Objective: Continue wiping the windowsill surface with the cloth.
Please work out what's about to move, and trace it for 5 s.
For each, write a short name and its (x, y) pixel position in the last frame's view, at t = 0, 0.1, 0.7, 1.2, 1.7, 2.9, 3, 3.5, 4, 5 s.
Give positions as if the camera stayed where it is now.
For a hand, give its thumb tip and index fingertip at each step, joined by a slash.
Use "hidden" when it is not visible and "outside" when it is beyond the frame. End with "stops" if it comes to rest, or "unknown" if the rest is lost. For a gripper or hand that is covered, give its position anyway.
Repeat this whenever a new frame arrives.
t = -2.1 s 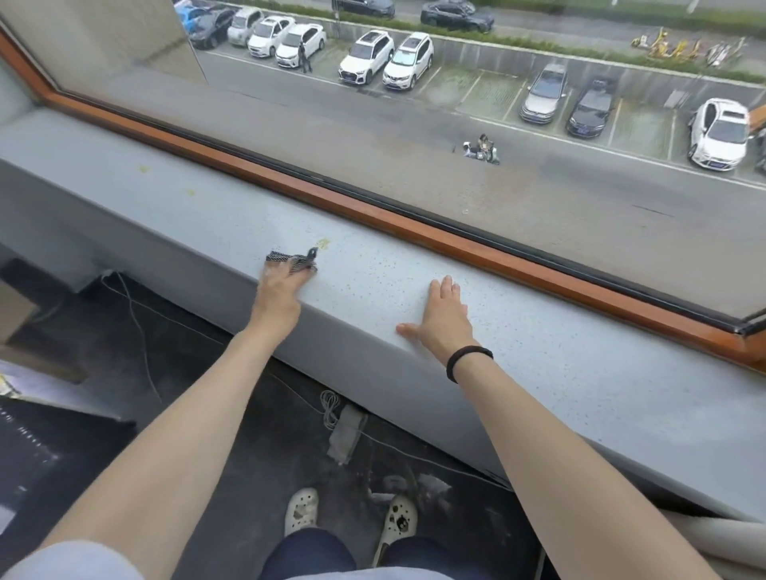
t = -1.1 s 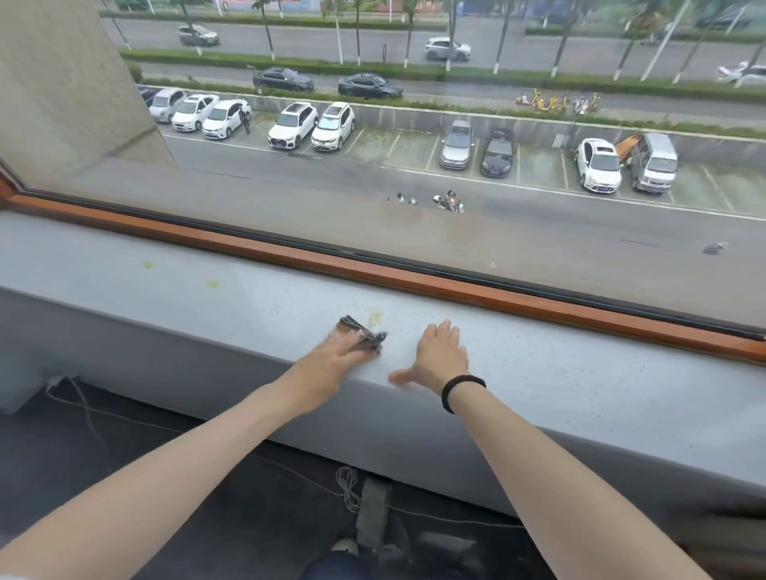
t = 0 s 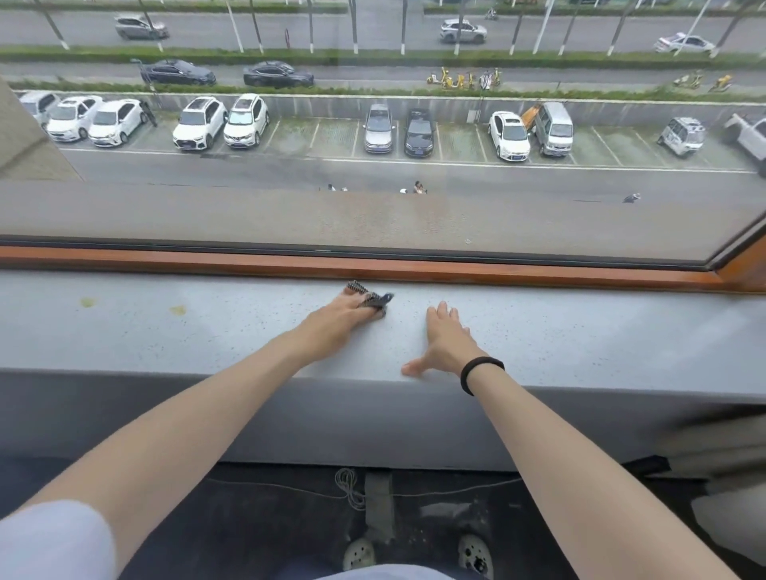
pink cleaning cloth with dark trim: (365, 300) (373, 297) (375, 332) (374, 317) (364, 303) (355, 325) (359, 312) (363, 298) (371, 299) (480, 331)
left hand: (349, 316)/(383, 304) (363, 316)/(393, 307) (338, 349)/(383, 340) (343, 336)/(375, 331) (340, 319)/(367, 317) (321, 342)/(362, 337) (332, 326)/(362, 323) (352, 311)/(357, 318) (353, 315)/(384, 309) (496, 357)/(502, 355)
right hand: (400, 368)/(435, 303) (401, 369)/(435, 304) (401, 370)/(436, 303) (401, 371)/(435, 304) (402, 369)/(435, 304) (401, 371)/(435, 304) (402, 370)/(435, 304) (407, 373)/(440, 306) (412, 380)/(445, 311) (546, 362)/(537, 355)

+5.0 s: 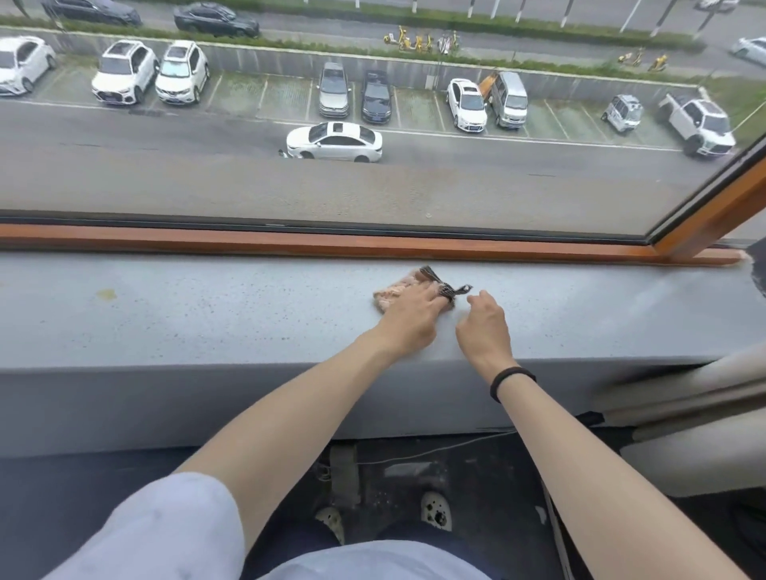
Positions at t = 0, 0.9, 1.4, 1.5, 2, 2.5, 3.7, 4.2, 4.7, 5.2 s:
pink cleaning cloth with dark trim: (414, 289) (317, 299) (279, 212) (294, 224) (287, 227) (326, 230) (377, 233) (238, 230) (202, 268) (155, 257)
left hand: (427, 313)/(436, 313) (293, 332)/(338, 308) (265, 245)/(289, 215) (294, 243)/(311, 225) (291, 237)/(301, 228) (331, 240)/(337, 239) (364, 256)/(373, 256) (233, 251)/(253, 242) (185, 307)/(215, 262) (134, 288)/(168, 253)
right hand: (473, 317)/(467, 311) (419, 305)/(413, 316) (384, 313)/(413, 272) (383, 313)/(412, 271) (382, 313)/(411, 271) (385, 313)/(415, 271) (363, 312)/(395, 269) (366, 310)/(397, 267) (326, 298)/(345, 274) (270, 278)/(266, 267)

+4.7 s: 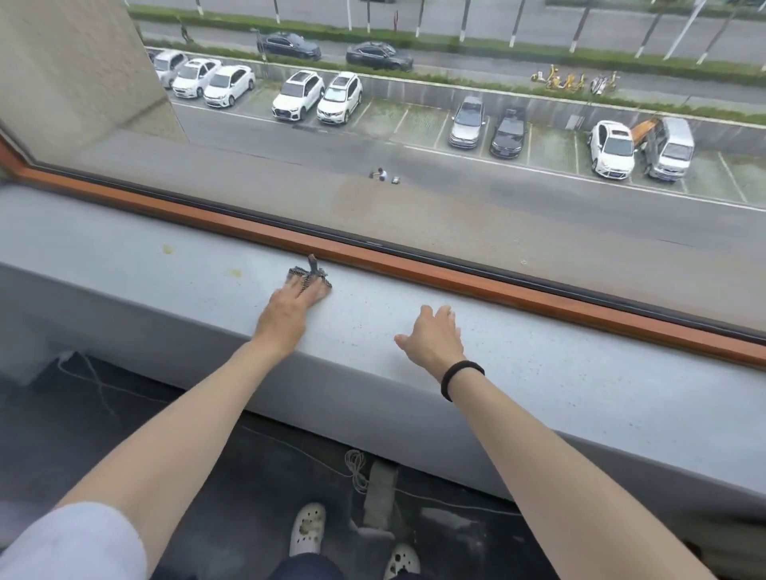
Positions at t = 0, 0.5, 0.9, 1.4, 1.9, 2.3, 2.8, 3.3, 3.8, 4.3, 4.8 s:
pink cleaning cloth with dark trim: (308, 279) (277, 261) (246, 256) (254, 268) (237, 271) (252, 269) (244, 244) (337, 236) (337, 231) (214, 199) (228, 223)
left hand: (287, 308)/(319, 276) (255, 283)/(287, 260) (226, 274)/(260, 259) (228, 289)/(266, 271) (211, 300)/(250, 276) (221, 295)/(267, 275) (239, 258)/(257, 256) (319, 252)/(340, 247) (336, 241)/(348, 241) (205, 213)/(227, 206) (228, 234)/(238, 236)
right hand: (402, 331)/(425, 312) (358, 301)/(358, 290) (334, 298)/(324, 303) (338, 305)/(345, 276) (341, 323)/(348, 308) (349, 314)/(353, 311) (302, 299)/(338, 270) (300, 306)/(339, 271) (291, 298)/(335, 259) (300, 297)/(339, 262) (305, 295)/(343, 263)

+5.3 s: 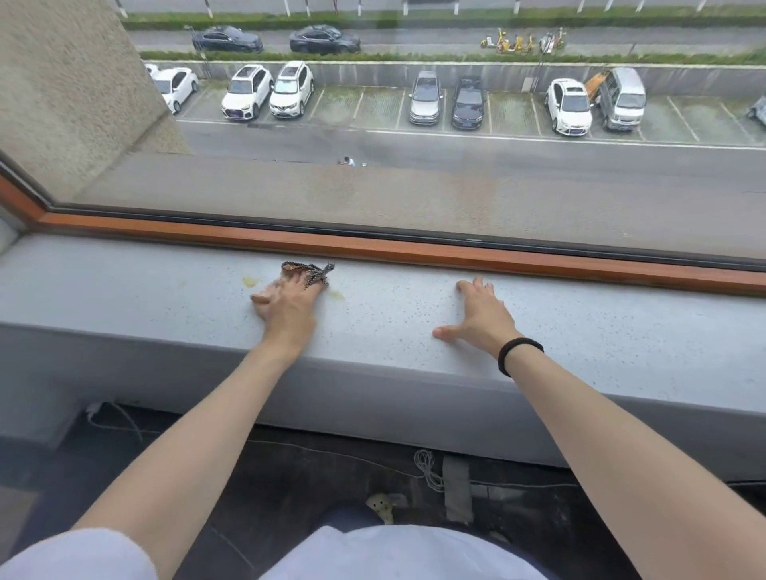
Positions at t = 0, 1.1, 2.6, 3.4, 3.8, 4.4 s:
pink cleaning cloth with dark trim: (296, 280) (326, 305) (338, 280) (348, 316) (362, 338) (327, 324)
left hand: (288, 304)/(319, 279) (314, 327)/(336, 315) (339, 297)/(358, 276) (334, 340)/(370, 321) (349, 362)/(386, 344) (313, 326)/(327, 295)
right hand: (431, 330)/(457, 286) (431, 334)/(457, 288) (434, 345)/(461, 297) (434, 343)/(459, 295) (424, 329)/(454, 295) (378, 292)/(370, 275)

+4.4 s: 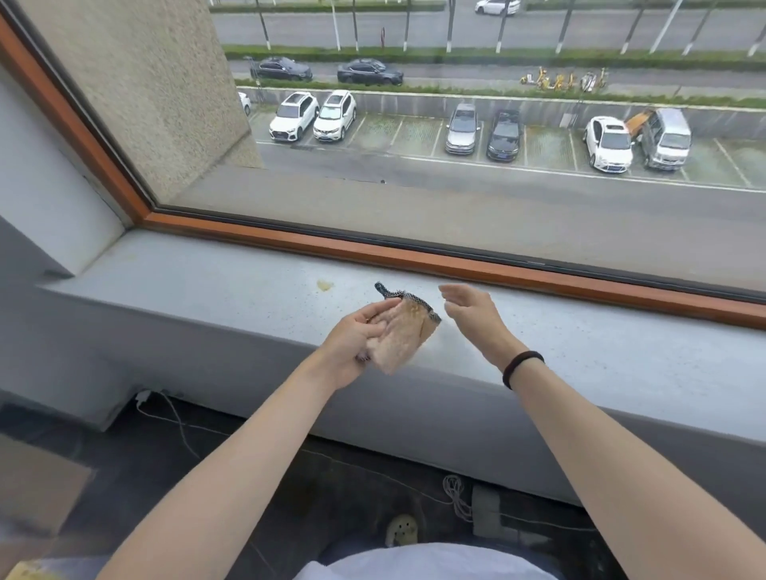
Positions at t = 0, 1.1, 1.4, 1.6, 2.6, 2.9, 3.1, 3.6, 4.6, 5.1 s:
pink cleaning cloth with dark trim: (401, 330) (493, 379) (508, 399) (533, 407) (474, 400) (450, 370) (402, 351) (343, 340) (353, 331) (349, 338)
left hand: (388, 330)/(402, 304) (451, 382)/(460, 330) (527, 377)/(513, 332) (523, 378)/(518, 379) (447, 415)/(453, 359) (426, 368)/(422, 357) (378, 330)/(376, 332) (318, 342)/(337, 320) (342, 287)/(349, 262) (374, 313)/(366, 306)
right hand: (447, 305)/(438, 289) (509, 333)/(498, 348) (504, 336)/(504, 354) (532, 336)/(537, 347) (508, 408)/(497, 390) (478, 357)/(477, 367) (433, 326)/(429, 336) (383, 346)/(363, 330) (401, 313)/(399, 319) (376, 330)/(383, 322)

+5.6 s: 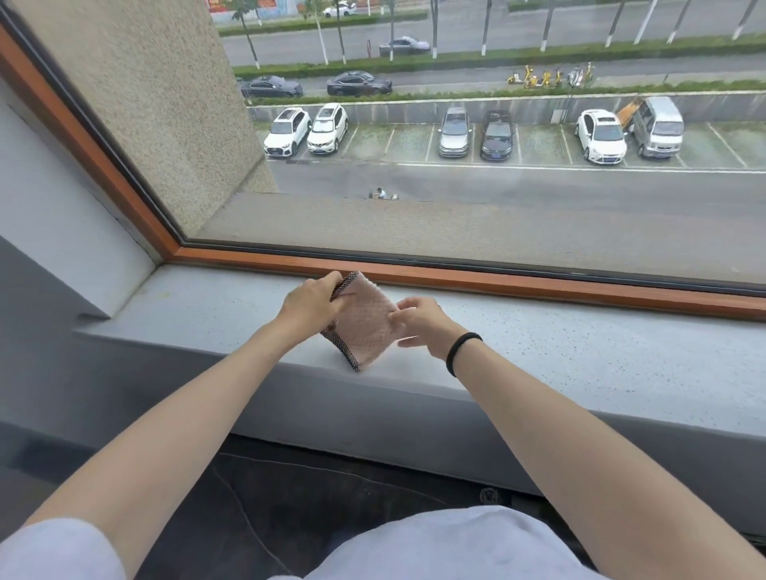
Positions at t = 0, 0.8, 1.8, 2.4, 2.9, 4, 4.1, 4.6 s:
pink cleaning cloth with dark trim: (360, 321) (329, 321) (360, 348) (346, 310) (357, 309) (416, 326) (390, 323) (350, 352)
left hand: (350, 293)/(335, 296) (356, 321)/(351, 302) (381, 353)/(384, 334) (371, 308)/(369, 288) (382, 303)/(376, 287) (442, 331)/(442, 305) (414, 327)/(415, 299) (374, 356)/(375, 324)
right hand: (391, 320)/(389, 314) (405, 351)/(420, 323) (409, 349)/(424, 309) (409, 347)/(423, 308) (404, 347)/(420, 310) (483, 340)/(477, 325) (483, 339)/(476, 315) (445, 321)/(438, 307)

